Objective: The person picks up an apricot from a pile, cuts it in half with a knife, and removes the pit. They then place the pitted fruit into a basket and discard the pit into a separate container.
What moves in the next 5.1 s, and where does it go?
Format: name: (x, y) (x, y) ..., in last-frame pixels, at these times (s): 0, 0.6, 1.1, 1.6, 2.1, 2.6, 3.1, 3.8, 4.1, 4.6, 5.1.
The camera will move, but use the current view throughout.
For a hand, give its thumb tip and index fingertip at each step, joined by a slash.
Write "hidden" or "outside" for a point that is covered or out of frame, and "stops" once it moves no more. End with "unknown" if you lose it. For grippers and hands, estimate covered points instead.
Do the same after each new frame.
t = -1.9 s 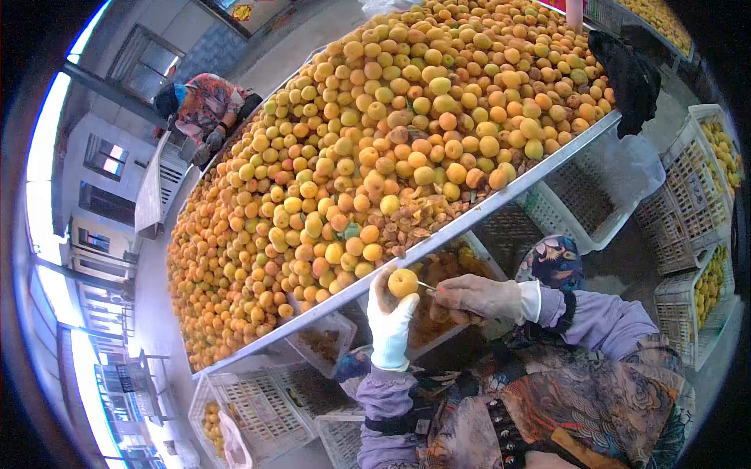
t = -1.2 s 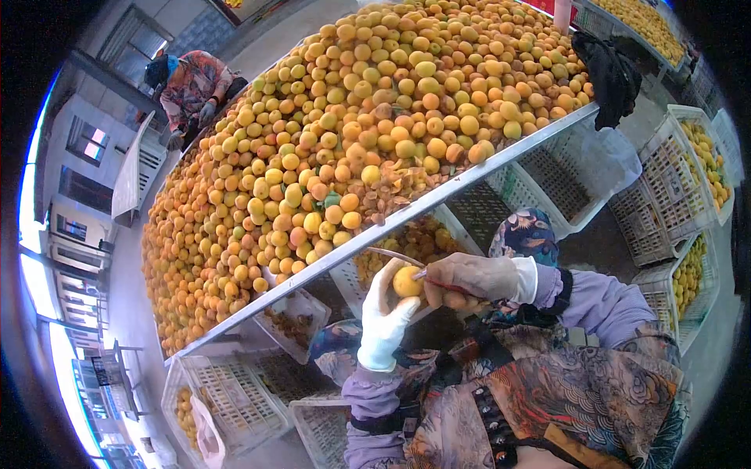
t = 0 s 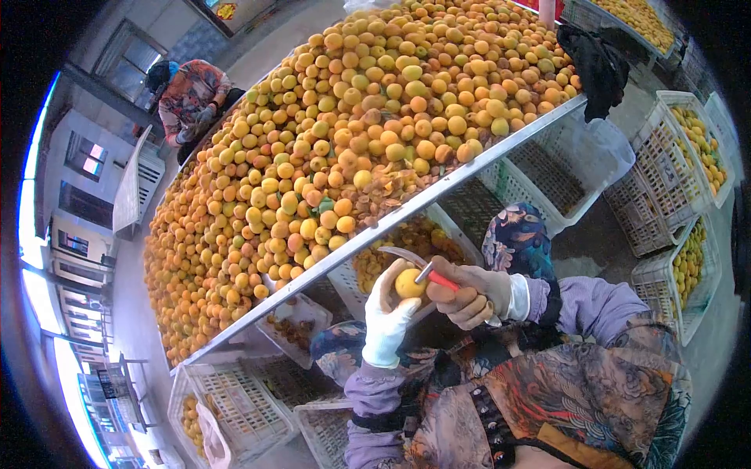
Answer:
red-handled curved knife: (427, 272) (422, 288) (423, 291) (424, 290) (420, 284) (422, 282) (415, 287) (415, 285) (411, 290) (396, 234) (399, 181)
yellow apricot: (410, 284) (394, 284) (394, 285) (398, 279) (403, 273) (408, 273) (401, 275) (396, 271) (389, 274) (377, 279) (369, 267)
left hand: (423, 296)/(402, 263) (404, 298)/(382, 268) (403, 297)/(383, 269) (405, 289)/(393, 265) (392, 275)/(408, 261) (402, 275)/(413, 268) (382, 273)/(408, 268) (375, 276)/(399, 265) (379, 291)/(387, 274) (350, 289)/(366, 274) (347, 269)/(366, 255)
right hand: (442, 254)/(451, 294) (432, 290)/(449, 325) (431, 293)/(450, 326) (429, 293)/(444, 324) (422, 287)/(423, 307) (425, 286)/(434, 312) (421, 293)/(420, 307) (422, 284)/(427, 317) (417, 279)/(419, 313) (386, 250)/(391, 258) (384, 194)/(387, 210)

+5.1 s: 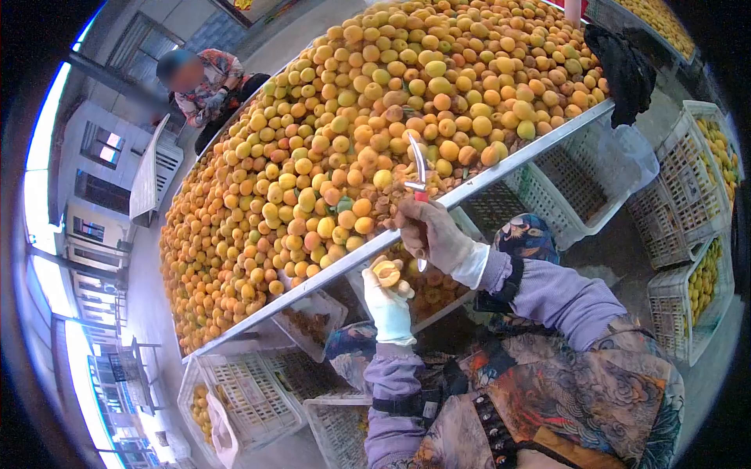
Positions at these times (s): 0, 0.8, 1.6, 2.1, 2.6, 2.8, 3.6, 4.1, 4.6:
red-handled curved knife: (420, 188) (444, 169) (454, 167) (479, 116) (459, 147) (459, 149) (424, 193) (419, 261) (423, 275)
yellow apricot: (386, 272) (428, 256) (442, 253) (375, 196) (396, 249) hidden hidden hidden hidden
orange apricot: hidden hidden hidden hidden hidden hidden (386, 209) (404, 270) (408, 290)
left hand: (364, 273)/(383, 259) (410, 246)/(430, 246) (424, 234)/(431, 233) (382, 186)/(376, 184) (407, 245)/(397, 233) (376, 205)/(358, 192) (396, 216)/(382, 194) (417, 277)/(407, 255) (390, 280)/(413, 275)
right hand: (404, 201)/(407, 218) (422, 183)/(428, 205) (434, 174)/(438, 191) (455, 112)/(447, 132) (447, 146)/(447, 158) (451, 153)/(451, 159) (431, 199)/(420, 211) (423, 273)/(423, 278) (423, 287)/(426, 289)

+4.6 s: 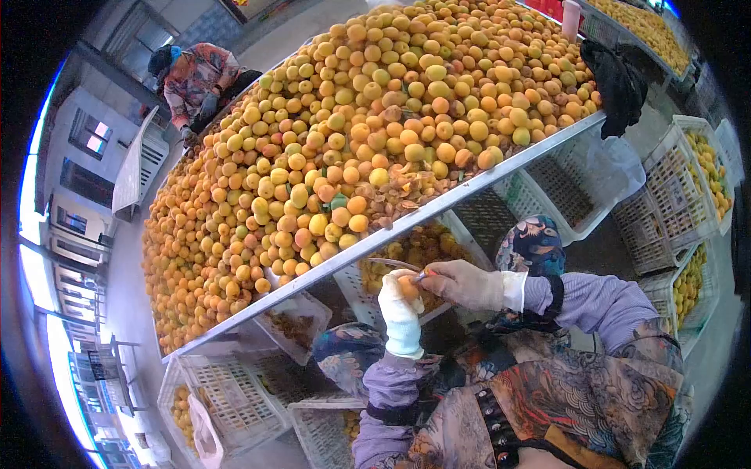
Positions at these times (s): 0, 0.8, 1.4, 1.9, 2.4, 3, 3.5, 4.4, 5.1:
red-handled curved knife: (421, 273) (425, 273) (434, 266) (434, 286) (436, 284) (429, 276) (432, 279) (431, 275) (412, 278)
orange apricot: (406, 287) (412, 284) (401, 282) (403, 278) (409, 273) (416, 267) (424, 269) (417, 266) (403, 272)
left hand: (389, 276)/(410, 273) (398, 272)/(413, 274) (370, 276)/(406, 263) (381, 281)/(405, 259) (393, 276)/(407, 254) (417, 274)/(424, 258) (431, 279)/(428, 259) (406, 262)/(422, 257) (386, 269)/(402, 257)
right hand: (422, 285)/(424, 288) (431, 269)/(438, 303) (443, 263)/(450, 303) (435, 300)/(439, 301) (438, 296)/(442, 296) (427, 285)/(425, 287) (430, 290)/(428, 294) (427, 286)/(428, 291) (414, 280)/(417, 307)

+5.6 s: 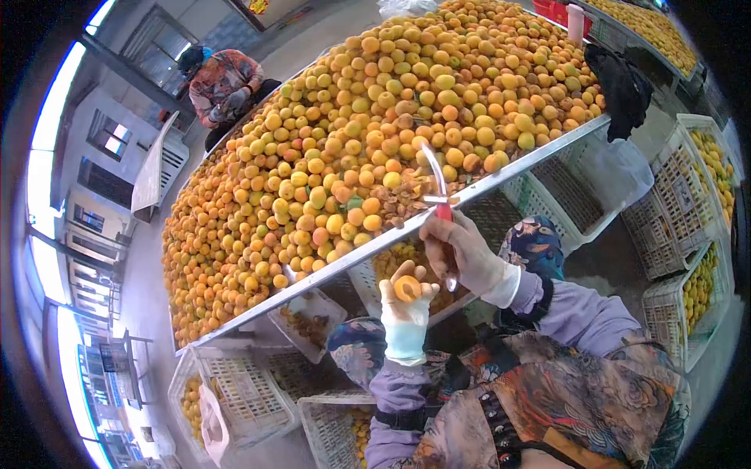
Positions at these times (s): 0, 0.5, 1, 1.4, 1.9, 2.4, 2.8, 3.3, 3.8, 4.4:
red-handled curved knife: (442, 200) (451, 201) (448, 224) (445, 224) (438, 248) (453, 231) (479, 204) (474, 204) (468, 194) (445, 198)
orange apricot: (407, 288) (437, 295) (440, 300) (448, 296) (453, 300) (447, 288) (445, 286) (439, 276) (436, 261) (429, 257)
left hand: (383, 283)/(407, 265) (418, 283)/(440, 267) (408, 281)/(449, 288) (418, 273)/(450, 276) (434, 281)/(459, 285) (421, 274)/(445, 269) (426, 282)/(444, 271) (436, 270)/(429, 259) (441, 257)/(429, 246) (413, 256)/(426, 248)
right hand: (434, 222)/(429, 237) (435, 218)/(433, 240) (424, 241)/(430, 260) (420, 244)/(429, 254) (416, 265)/(428, 273) (422, 246)/(428, 249) (451, 208)/(445, 226) (451, 200)/(443, 213) (445, 191)/(449, 202) (420, 204)/(425, 215)

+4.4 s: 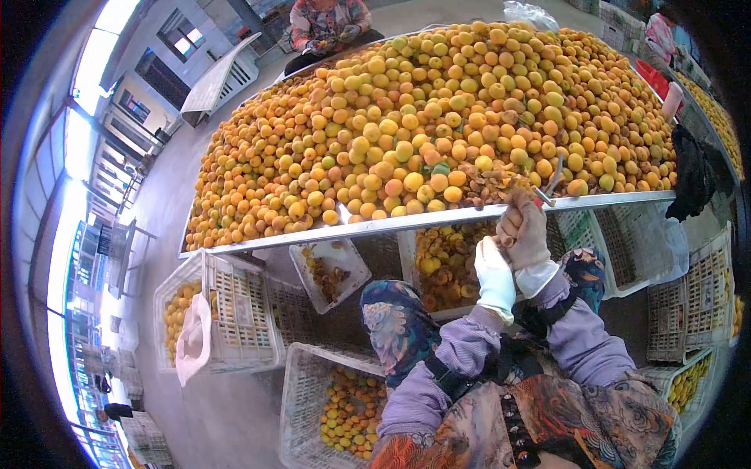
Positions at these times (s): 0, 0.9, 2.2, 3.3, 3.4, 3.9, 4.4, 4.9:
red-handled curved knife: (543, 197) (539, 158) (571, 138) (565, 204) (559, 206) (541, 214) (519, 247) (515, 281)
orange apricot: (501, 246) (495, 216) (482, 162) hidden hidden hidden hidden hidden
greenish-yellow apricot: (483, 164) (483, 164) hidden hidden hidden hidden (472, 249) (477, 273)
left hand: (488, 239)/(500, 237) (479, 193)/(499, 193) (486, 158)/(484, 150) (494, 164)/(478, 158) (491, 167)/(478, 153) (462, 126)/(453, 127) (456, 246)/(471, 234) (472, 277)/(475, 258)
right hand: (518, 193)/(520, 205) (514, 150)/(515, 165) (553, 126)/(548, 133) (546, 208)/(538, 219) (546, 209)/(534, 221) (530, 220)/(517, 230) (518, 251)/(509, 261) (509, 287)/(507, 301)

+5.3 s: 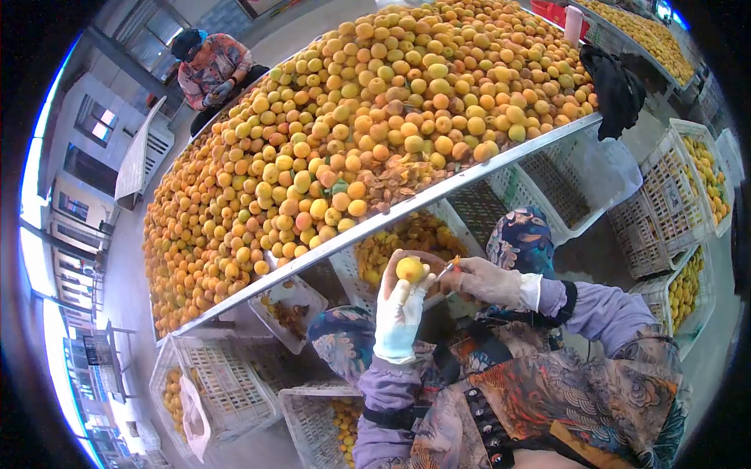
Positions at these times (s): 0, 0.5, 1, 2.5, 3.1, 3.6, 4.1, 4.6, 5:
red-handled curved knife: (448, 267) (447, 269) (444, 270) (441, 277) (430, 263) (424, 263) (428, 261) (430, 262) (422, 265)
greenish-yellow apricot: (410, 270) (412, 271) (409, 277) (414, 274) (406, 265) (404, 261) (411, 253) stops
left hand: (403, 281)/(401, 253) (418, 286)/(402, 251) (401, 291)/(395, 254) (410, 281)/(410, 257) (409, 273)/(405, 245) (411, 264)/(410, 243) (410, 255)/(413, 238) (416, 254)/(416, 243) (414, 247)/(422, 248)
right hand: (440, 279)/(443, 286) (441, 280)/(446, 286) (438, 283)/(443, 287) (438, 288)/(442, 281) (429, 280)/(429, 272) (421, 281)/(423, 279) (421, 277)/(424, 275) (424, 274)/(428, 274) (419, 275)/(419, 266)

